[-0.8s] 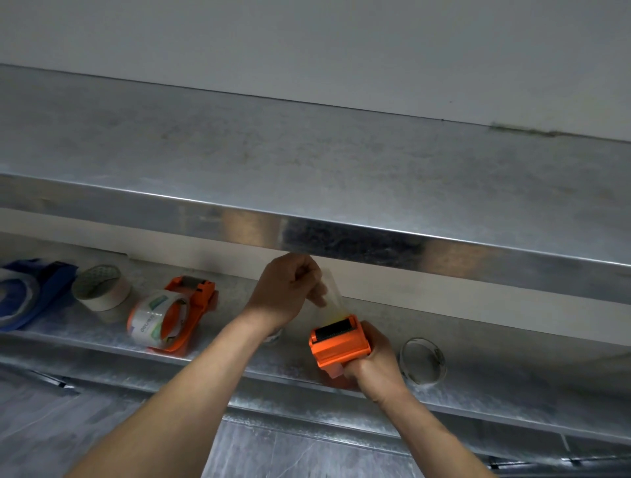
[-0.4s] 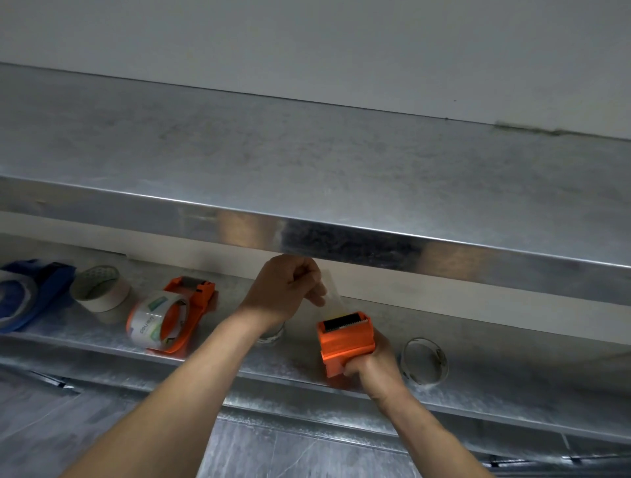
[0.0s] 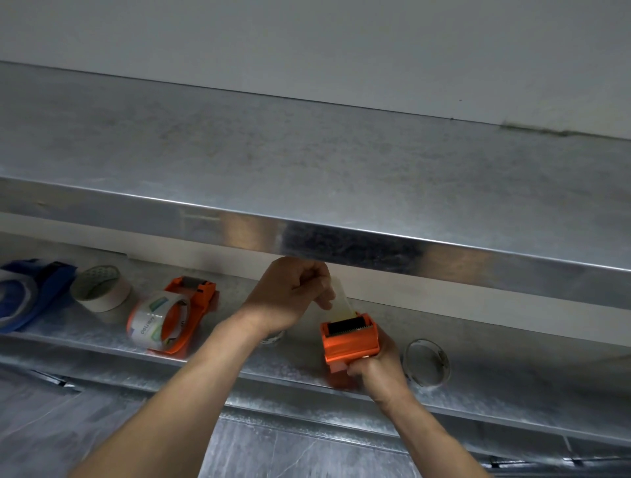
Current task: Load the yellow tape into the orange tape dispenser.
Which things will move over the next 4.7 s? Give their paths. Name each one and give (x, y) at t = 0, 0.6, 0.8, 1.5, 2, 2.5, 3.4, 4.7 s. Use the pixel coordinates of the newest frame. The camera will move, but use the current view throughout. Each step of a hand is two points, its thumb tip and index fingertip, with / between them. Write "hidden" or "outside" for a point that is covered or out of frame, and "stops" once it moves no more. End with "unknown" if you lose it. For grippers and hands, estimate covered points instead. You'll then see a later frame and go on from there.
orange tape dispenser: (350, 345) (351, 345) (347, 349) (350, 347) (350, 344) (345, 342) (344, 340) (349, 317)
left hand: (320, 279)/(324, 290) (333, 275)/(334, 289) (333, 275)/(335, 290) (340, 268)/(343, 284) (337, 263)/(338, 280) (329, 262)/(333, 277) (326, 259)/(329, 274) (346, 327)/(346, 325)
right hand: (351, 376)/(345, 343) (350, 375)/(346, 346) (347, 378)/(342, 348) (349, 379)/(344, 351) (351, 380)/(346, 353) (350, 373)/(342, 342) (347, 373)/(343, 349) (349, 304)/(339, 323)

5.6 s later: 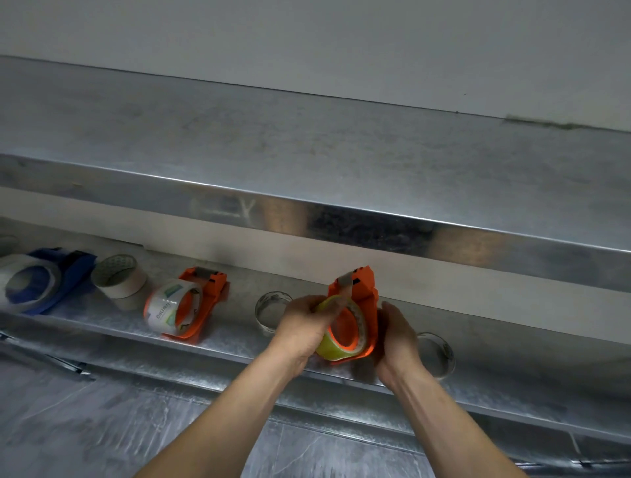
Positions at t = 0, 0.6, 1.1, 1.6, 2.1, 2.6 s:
orange tape dispenser: (357, 313) (353, 330) (349, 331) (349, 332) (348, 336) (346, 337)
yellow tape roll: (341, 328) (346, 335) (341, 341) (345, 342) (344, 346) (343, 347)
left hand: (345, 297)/(345, 309) (347, 324)/(361, 314) (343, 332)/(354, 319) (352, 334)/(354, 323) (351, 336)/(351, 328) (342, 321)/(327, 305)
right hand: (376, 306)/(356, 311) (354, 332)/(347, 323) (352, 331)/(347, 337) (349, 331)/(351, 337) (351, 333)/(353, 343) (383, 322)/(384, 311)

